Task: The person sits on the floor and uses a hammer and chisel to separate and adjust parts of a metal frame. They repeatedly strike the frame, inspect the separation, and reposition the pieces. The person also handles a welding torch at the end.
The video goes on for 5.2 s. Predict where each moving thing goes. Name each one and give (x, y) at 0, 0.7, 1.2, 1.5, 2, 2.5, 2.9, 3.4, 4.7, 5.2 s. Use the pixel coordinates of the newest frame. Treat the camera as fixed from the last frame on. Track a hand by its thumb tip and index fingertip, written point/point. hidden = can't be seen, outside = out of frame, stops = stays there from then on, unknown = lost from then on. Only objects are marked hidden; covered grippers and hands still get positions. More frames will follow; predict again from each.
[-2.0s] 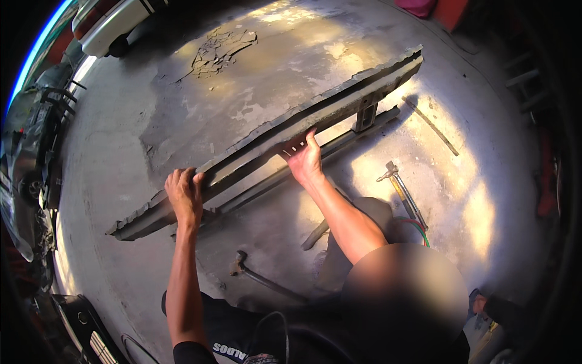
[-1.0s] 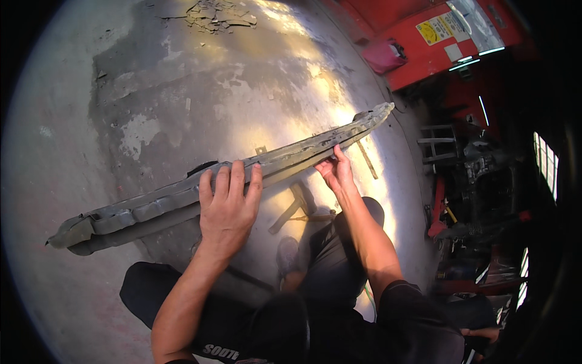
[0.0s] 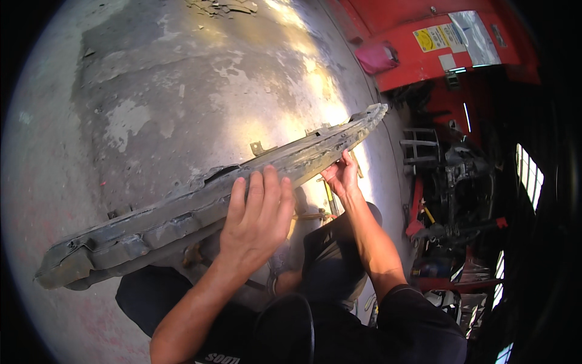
metal bumper frame: (268, 173) (257, 169) (240, 121) (224, 97) (223, 57) (221, 97) (213, 104) (232, 99) (237, 110) (240, 109)
left hand: (277, 203)/(282, 184) (254, 194)/(267, 172) (241, 146)/(254, 108) (235, 120)/(225, 73) (199, 90)/(173, 64) (173, 137)/(144, 122) (201, 96)/(183, 79) (150, 132)/(132, 112) (198, 227)/(204, 217) (178, 208)/(176, 194)
right hand: (345, 147)/(327, 145) (339, 144)/(320, 142) (333, 122)/(316, 125) (265, 157)/(270, 139) (248, 159)/(244, 146) (274, 188)/(260, 173) (277, 182)/(268, 168) (277, 177)/(269, 165) (197, 212)/(204, 223) (188, 212)/(201, 221)

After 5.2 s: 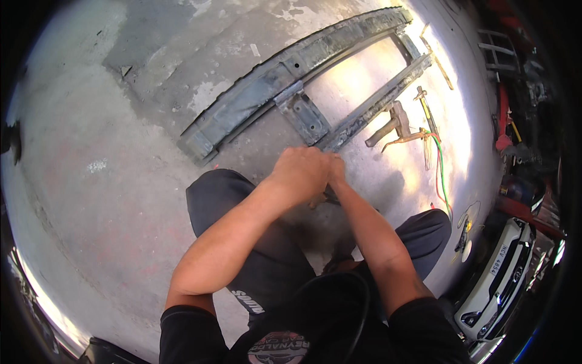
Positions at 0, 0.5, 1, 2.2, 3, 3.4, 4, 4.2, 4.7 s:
metal bumper frame: (323, 47) (299, 40) (297, 35) (314, 41) (335, 18) stops
bundle of thin welding wires: (427, 153) (427, 153) (427, 153) (427, 153) (427, 153) (427, 153) (424, 147) (429, 167) (428, 166)
left hand: (326, 176)/(318, 163) (214, 172)/(214, 165) (271, 228)/(266, 223) (292, 188)/(291, 163) (303, 155)/(303, 141) (354, 117)/(361, 92) (345, 122)/(364, 93) (346, 122)/(369, 95) (349, 125)/(369, 95)
right hand: (312, 158)/(323, 162) (304, 154)/(311, 157) (304, 152)/(305, 153) (414, 194)/(416, 188) (406, 194)/(405, 185) (412, 179)/(412, 176) (420, 153)/(422, 149) (422, 169)/(423, 169) (425, 170)/(425, 166)

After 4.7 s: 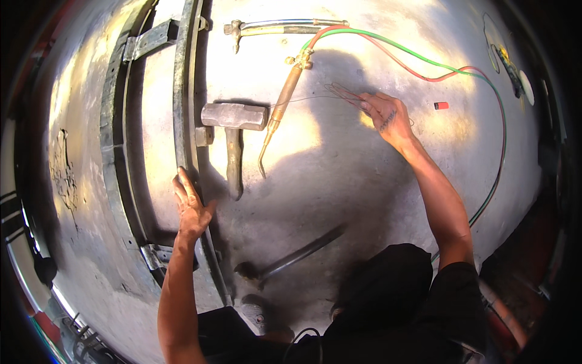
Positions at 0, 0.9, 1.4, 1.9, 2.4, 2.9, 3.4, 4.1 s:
brass welding torch: (286, 93) (286, 93) (286, 93) (282, 107) (293, 162) (149, 224) (181, 293) (172, 318)
bundle of thin welding wires: (359, 98) (312, 197) stops
red lighter: (441, 106) (441, 106) (441, 110) hidden hidden hidden (218, 314) (192, 358)
left hand: (211, 203)/(178, 168) (208, 202)/(180, 167) (207, 202)/(177, 167) (212, 201)/(181, 164) (213, 197)/(183, 159) (248, 223)/(272, 214) (234, 302)/(236, 295) (205, 328)/(223, 314)
right hand: (367, 103)/(362, 96) (395, 96)/(396, 81) (433, 112)/(436, 105) (286, 93)/(287, 92) (320, 155)/(321, 143) (187, 287)/(219, 264) (205, 278)/(213, 243) (244, 359)/(236, 304)

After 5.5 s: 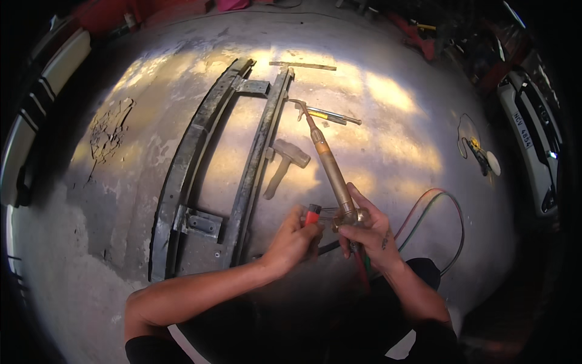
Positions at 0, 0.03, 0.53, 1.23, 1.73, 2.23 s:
brass welding torch: (331, 168) (326, 171) (314, 179) (313, 178) (310, 182) (340, 204)
red lighter: (312, 216) (311, 215) (318, 218) (315, 216) (281, 191) hidden
left hand: (321, 223)/(320, 218) (322, 223)/(319, 221) (331, 217)/(330, 223) (325, 216)/(326, 222) (283, 195)/(287, 199) outside
right hand: (342, 229)/(349, 186) (339, 231)/(344, 188) (333, 233)/(334, 194) (329, 230)/(332, 192) (341, 242)/(335, 200) (351, 233)/(343, 194)

